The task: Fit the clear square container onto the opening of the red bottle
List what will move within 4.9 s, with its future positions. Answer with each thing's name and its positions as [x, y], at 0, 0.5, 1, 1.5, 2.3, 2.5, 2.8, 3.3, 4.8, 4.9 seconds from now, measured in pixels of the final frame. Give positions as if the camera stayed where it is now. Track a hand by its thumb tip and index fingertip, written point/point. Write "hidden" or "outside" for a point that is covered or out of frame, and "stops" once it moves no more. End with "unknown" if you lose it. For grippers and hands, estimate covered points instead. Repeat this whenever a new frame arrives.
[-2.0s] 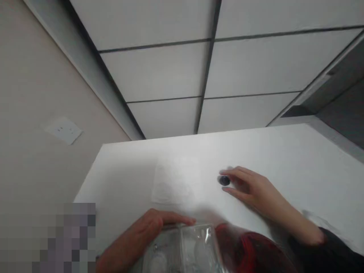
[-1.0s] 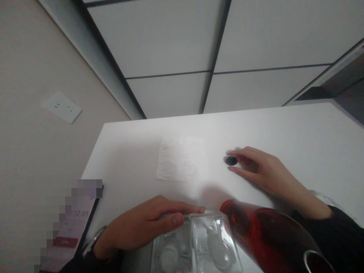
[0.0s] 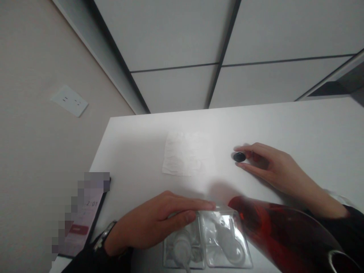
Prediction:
translucent white pump head: [183, 249] [183, 249] [183, 249] [185, 254] [184, 247] [185, 253] [186, 252] [184, 246] outside outside
left hand: [204, 215]/[220, 209] [202, 214]/[219, 207] [187, 211]/[205, 196] outside/[196, 240] outside/[180, 234] outside/[188, 236] outside/[188, 229] [175, 262]/[176, 238] outside unknown

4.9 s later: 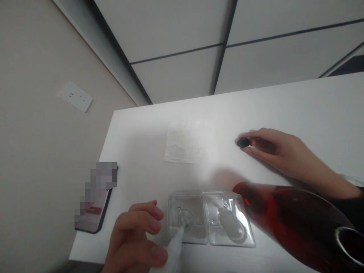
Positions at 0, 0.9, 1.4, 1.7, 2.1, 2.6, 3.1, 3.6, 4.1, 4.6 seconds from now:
translucent white pump head: [173, 249] [152, 230] [175, 136] [176, 139] stops

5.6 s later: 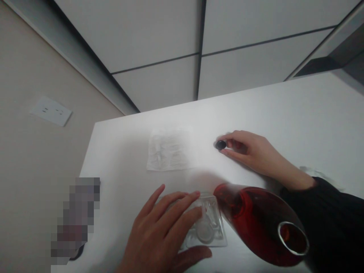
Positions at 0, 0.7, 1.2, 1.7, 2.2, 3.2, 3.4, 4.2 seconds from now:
translucent white pump head: [205, 229] [201, 226] [202, 228] [202, 228] [201, 229] [205, 236] [187, 256] [190, 256]
left hand: [216, 254]/[199, 212] [215, 251]/[194, 214] [214, 249]/[193, 214] [211, 246]/[189, 223] [211, 247]/[191, 221] [199, 230]/[196, 216] [179, 252]/[180, 236] outside/[190, 236]

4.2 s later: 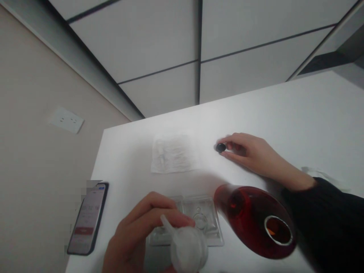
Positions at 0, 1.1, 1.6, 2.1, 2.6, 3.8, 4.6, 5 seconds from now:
clear square bottle: [166, 224] [166, 224] [166, 224] [168, 222] [153, 238] [164, 186] [173, 187] [176, 187]
red bottle: [258, 221] [258, 221] [258, 221] [258, 226] [242, 225] [213, 190] [216, 191] [215, 192]
translucent white pump head: [188, 246] [178, 147] [173, 149] [173, 149] [173, 149] hidden hidden hidden
left hand: [196, 267]/[187, 230] [176, 143]/[172, 145] [170, 249]/[161, 181] [179, 243]/[165, 201] [164, 254]/[145, 214] [180, 204]/[163, 153] [184, 211]/[182, 152] [182, 211]/[185, 150]
right hand: [222, 152]/[218, 146] [220, 152]/[217, 147] [232, 148]/[226, 139] outside/[222, 202] outside/[209, 203] [236, 224]/[194, 164] [236, 227]/[195, 167] [237, 229]/[194, 167]

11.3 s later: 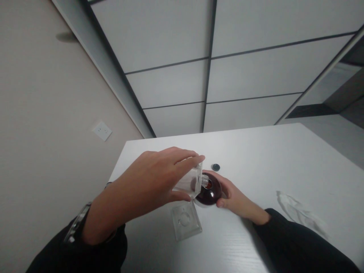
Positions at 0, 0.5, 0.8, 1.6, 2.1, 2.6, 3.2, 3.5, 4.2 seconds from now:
clear square bottle: [189, 179] [190, 179] [191, 180] [194, 179] [195, 179] [197, 180] [199, 181] stops
left hand: [185, 199]/[199, 161] [184, 198]/[200, 161] [186, 199]/[202, 162] [185, 197]/[204, 162] [185, 196]/[205, 162] [187, 192]/[206, 166] [190, 182]/[209, 166] [190, 179]/[211, 166] [193, 177]/[213, 167]

